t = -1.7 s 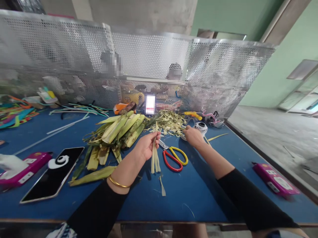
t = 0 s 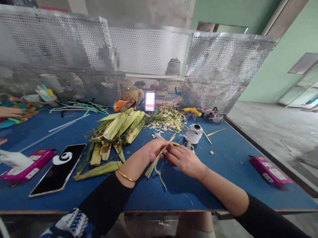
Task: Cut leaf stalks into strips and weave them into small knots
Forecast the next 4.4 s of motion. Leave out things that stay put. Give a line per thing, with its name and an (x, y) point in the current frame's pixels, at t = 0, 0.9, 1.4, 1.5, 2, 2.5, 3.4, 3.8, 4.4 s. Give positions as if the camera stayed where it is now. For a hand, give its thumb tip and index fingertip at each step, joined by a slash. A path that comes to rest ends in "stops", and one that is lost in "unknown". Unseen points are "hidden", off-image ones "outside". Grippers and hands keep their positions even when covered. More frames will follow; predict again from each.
bundle of pale green leaf strips: (158, 157) (152, 150) (150, 149) (151, 149) (150, 150) (151, 149) (148, 141) (147, 141) (145, 139)
red and yellow handled scissors: (175, 145) (175, 145) (173, 154) (178, 158) (203, 170) (191, 155) (226, 172) (178, 163) (190, 154)
left hand: (172, 143)/(170, 146) (164, 136)/(165, 138) (161, 134)/(162, 136) (161, 134)/(162, 135) (162, 133)/(163, 136) (163, 136)/(165, 138) (153, 124)/(156, 127) (153, 123)/(154, 125) (151, 121)/(152, 124)
right hand: (168, 157)/(169, 158) (198, 135)/(204, 121) (182, 159)/(175, 145) (185, 163)/(179, 147) (200, 154)/(193, 159) (183, 144)/(185, 150) (224, 171)/(226, 167) (180, 161)/(183, 159) (190, 153)/(184, 149)

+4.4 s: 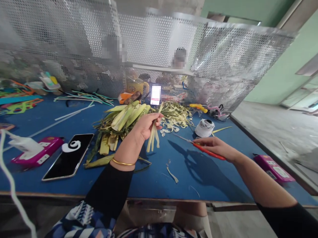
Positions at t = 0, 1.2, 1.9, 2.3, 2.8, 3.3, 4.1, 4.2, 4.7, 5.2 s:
bundle of pale green leaf strips: (154, 132) (149, 129) (148, 128) (148, 129) (155, 133) (169, 145) (171, 147) (171, 147) (169, 148) (173, 149)
red and yellow handled scissors: (201, 147) (193, 128) (186, 142) (186, 128) (189, 137) (213, 150) stops
left hand: (160, 114)/(161, 116) (154, 111)/(156, 112) (153, 109)/(154, 111) (154, 109)/(154, 111) (163, 116)/(164, 118) (181, 130)/(181, 134) (184, 135)/(185, 139) (184, 135)/(185, 139) (184, 136)/(184, 141) (187, 144)/(186, 151)
right hand: (198, 148)/(191, 144) (188, 127)/(188, 129) (183, 145)/(175, 142) (181, 128)/(177, 129) (184, 135)/(182, 130) (182, 139)/(179, 139) (188, 129)/(191, 132) (190, 128)/(193, 131) (196, 126)/(197, 129) (190, 130)/(192, 134)

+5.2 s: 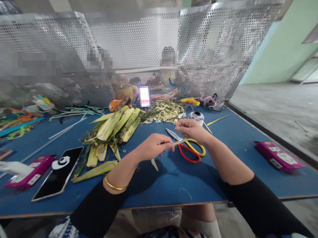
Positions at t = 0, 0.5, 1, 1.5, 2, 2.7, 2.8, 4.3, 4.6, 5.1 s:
bundle of pale green leaf strips: (158, 151) (160, 130) (168, 133) (164, 131) (163, 128) (167, 131) (164, 128) (164, 129) (152, 144) (163, 130)
left hand: (172, 145)/(173, 152) (160, 130)/(163, 133) (168, 135)/(170, 139) (163, 133)/(164, 136) (163, 129)/(165, 132) (165, 132)/(168, 135) (163, 130)/(166, 133) (163, 131)/(165, 134) (166, 142)/(169, 146) (162, 131)/(164, 135)
right hand: (175, 129)/(179, 132) (169, 135)/(170, 139) (172, 131)/(176, 134) (168, 137)/(170, 142) (167, 134)/(171, 139) (169, 131)/(172, 136) (167, 133)/(170, 138) (166, 133)/(169, 139) (168, 136)/(172, 141) (166, 136)/(169, 141)

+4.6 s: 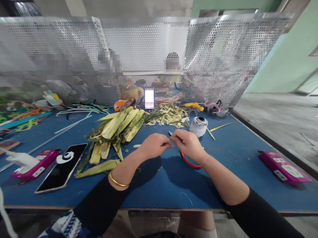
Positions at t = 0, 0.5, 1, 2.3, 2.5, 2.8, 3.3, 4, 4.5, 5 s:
bundle of pale green leaf strips: (155, 145) (166, 132) (166, 139) (168, 153) (167, 153) (166, 149) (170, 159) (170, 159) (168, 161) (168, 161)
left hand: (169, 145)/(171, 149) (165, 133)/(167, 137) (170, 137)/(172, 142) (171, 139)/(175, 144) (170, 140)/(172, 144) (173, 137)/(172, 140) (168, 146)/(165, 148) (172, 142)/(169, 146) (172, 141)/(167, 145) (170, 149)/(170, 148)
right hand: (172, 138)/(175, 144) (169, 138)/(172, 144) (172, 137)/(174, 141) (173, 131)/(178, 138) (172, 132)/(178, 139) (174, 132)/(177, 137) (168, 145)/(172, 147) (171, 144)/(173, 147) (173, 147)/(170, 148) (170, 142)/(170, 145)

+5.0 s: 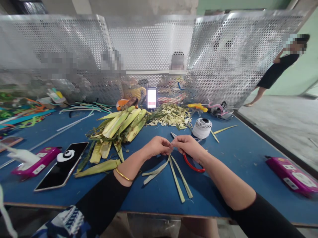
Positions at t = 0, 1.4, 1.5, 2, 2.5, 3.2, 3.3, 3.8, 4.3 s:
bundle of pale green leaf strips: (170, 163) (170, 163) (171, 163) (168, 162) (164, 158) (166, 159) (166, 159) (169, 157) (168, 153)
left hand: (172, 151)/(173, 150) (173, 149)/(170, 146) (173, 149)/(170, 146) (169, 146)/(170, 145) (168, 142)/(170, 140) (170, 141)/(171, 142) (170, 141)/(170, 142) (169, 140)/(169, 142) (164, 139)/(163, 141)
right hand: (172, 144)/(173, 146) (176, 145)/(171, 139) (176, 147)/(170, 139) (174, 147)/(171, 145) (170, 145)/(170, 143) (173, 144)/(171, 145) (173, 144)/(171, 145) (178, 143)/(174, 145) (179, 142)/(177, 145)

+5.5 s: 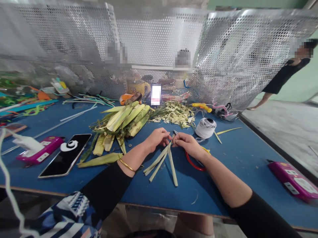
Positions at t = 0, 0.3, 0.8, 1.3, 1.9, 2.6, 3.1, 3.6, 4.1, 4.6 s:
bundle of pale green leaf strips: (166, 155) (166, 156) (166, 158) (167, 160) (168, 163) (169, 159) (168, 158) (168, 156) (167, 155) (165, 155)
left hand: (170, 134)/(169, 136) (171, 135)/(169, 138) (173, 135)/(169, 140) (176, 145)/(175, 143) (179, 145)/(174, 145) (178, 140)/(173, 141) (178, 142)/(173, 140) (178, 142)/(173, 140) (177, 140)/(173, 138) (172, 138)/(173, 136)
right hand: (175, 142)/(175, 144) (176, 143)/(176, 145) (175, 143)/(175, 143) (177, 140)/(175, 141) (178, 143)/(172, 138) (176, 139)/(177, 142) (174, 143)/(178, 146) (177, 142)/(177, 142) (176, 142)/(173, 133) (176, 142)/(173, 134)

